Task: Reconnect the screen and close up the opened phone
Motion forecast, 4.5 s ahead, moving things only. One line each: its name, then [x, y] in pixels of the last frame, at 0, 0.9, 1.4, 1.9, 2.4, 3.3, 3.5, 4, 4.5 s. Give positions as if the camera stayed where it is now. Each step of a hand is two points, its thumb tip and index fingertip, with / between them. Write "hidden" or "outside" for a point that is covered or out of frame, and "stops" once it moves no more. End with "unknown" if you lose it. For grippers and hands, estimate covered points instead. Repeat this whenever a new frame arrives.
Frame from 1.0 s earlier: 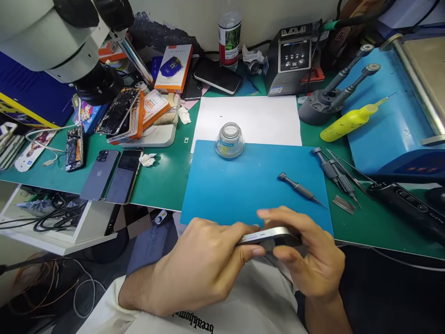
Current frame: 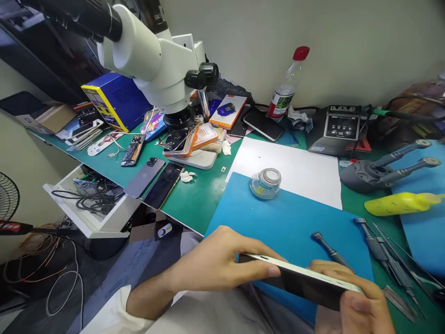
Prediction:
silver-edged smartphone: [300, 281] [291, 274] [283, 274] [296, 292] [303, 306] [310, 287] [314, 294] [326, 296] [303, 268]
left hand: [278, 271]/[286, 267] [270, 274]/[280, 267] [257, 262]/[267, 257] [307, 303]/[313, 297] [313, 312]/[332, 310] [300, 291]/[320, 272] [306, 300]/[317, 284] [308, 291]/[323, 283] [291, 255]/[305, 250]
right hand: [350, 287]/[326, 277] [309, 278]/[306, 271] [319, 279]/[302, 266] [310, 314]/[302, 297] [315, 316]/[307, 293] [328, 305]/[312, 276] outside/[330, 280] [348, 307]/[322, 282] [339, 293]/[334, 247]

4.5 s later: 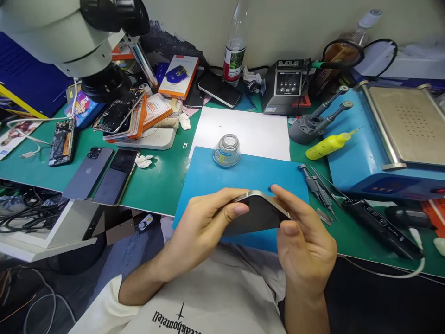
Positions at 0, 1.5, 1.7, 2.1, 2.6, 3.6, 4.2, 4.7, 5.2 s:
silver-edged smartphone: [256, 212] [252, 211] [252, 210] [257, 213] [266, 222] [278, 214] [304, 232] [278, 217] [269, 214]
left hand: [246, 205]/[259, 197] [249, 215]/[260, 208] [250, 213]/[258, 207] [245, 208]/[248, 206] [227, 212]/[242, 206] [279, 277]/[294, 185] [308, 281]/[315, 190] [302, 256]/[294, 179] [269, 210]/[249, 185]
right hand: [282, 223]/[279, 187] [268, 222]/[263, 211] [270, 223]/[265, 213] [267, 222]/[265, 206] [286, 233]/[292, 220] [296, 196]/[278, 194] [299, 208]/[264, 198] [279, 207]/[263, 198] [296, 208]/[255, 201]

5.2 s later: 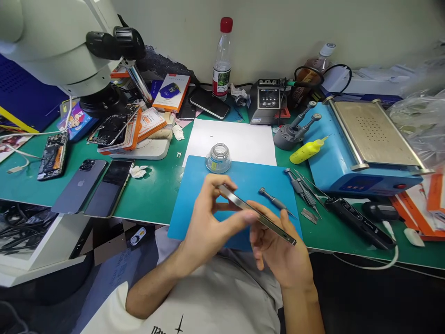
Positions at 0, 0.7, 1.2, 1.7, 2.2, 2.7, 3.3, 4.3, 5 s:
silver-edged smartphone: [256, 213] [247, 217] [244, 218] [243, 219] [242, 215] [222, 211] [184, 200] [210, 186] [203, 184]
left hand: [253, 208]/[236, 188] [221, 213]/[226, 197] [217, 217]/[227, 211] [218, 215]/[231, 214] [219, 212]/[225, 206] [206, 213]/[216, 209] [193, 213]/[196, 193] [217, 180]/[224, 174] [214, 182]/[220, 182]
right hand: [279, 207]/[244, 204] [273, 228]/[263, 214] [260, 224]/[264, 218] [264, 226]/[268, 222] [252, 220]/[255, 213] [232, 217]/[231, 206] [236, 120]/[233, 123] [219, 115]/[221, 122] [219, 169]/[214, 174]

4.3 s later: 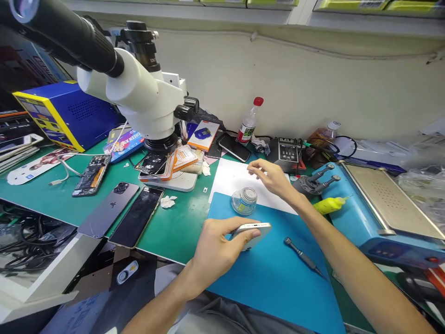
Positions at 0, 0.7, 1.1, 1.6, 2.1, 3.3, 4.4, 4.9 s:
silver-edged smartphone: [250, 235] [243, 231] [243, 231] [242, 231] [251, 233] [249, 228] [246, 230] [253, 236]
left hand: [258, 230]/[263, 224] [255, 232]/[260, 232] [255, 230]/[259, 234] [253, 228]/[259, 232] [256, 232]/[264, 226] [251, 225]/[257, 218] [253, 226]/[257, 225] [259, 234]/[261, 224]
right hand: [251, 166]/[249, 169] [266, 223]/[258, 225] [265, 226]/[256, 223] [260, 223]/[253, 225] [252, 163]/[253, 165] [267, 202]/[263, 204] [269, 223]/[259, 225] [334, 221]/[323, 212]

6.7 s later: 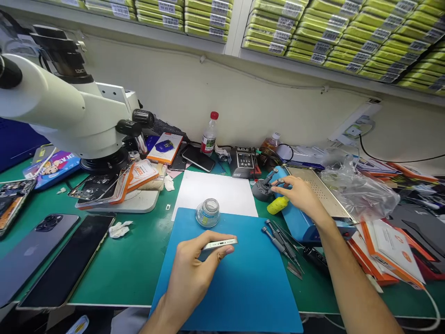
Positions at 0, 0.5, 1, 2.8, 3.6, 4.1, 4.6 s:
silver-edged smartphone: [218, 247] [219, 243] [215, 240] [215, 239] stops
gray ribbed-grip screwdriver: [280, 184] [272, 203] [242, 211] [221, 219] [216, 220] [211, 217] hidden
left hand: [231, 245]/[235, 245] [232, 240]/[235, 236] [230, 238]/[236, 232] [229, 237]/[231, 233] [227, 236]/[228, 231] stops
right hand: [270, 183]/[273, 186] [278, 201]/[288, 170] [240, 217]/[255, 192] [233, 213]/[244, 201] [234, 209]/[242, 196] [230, 209]/[239, 197] unknown

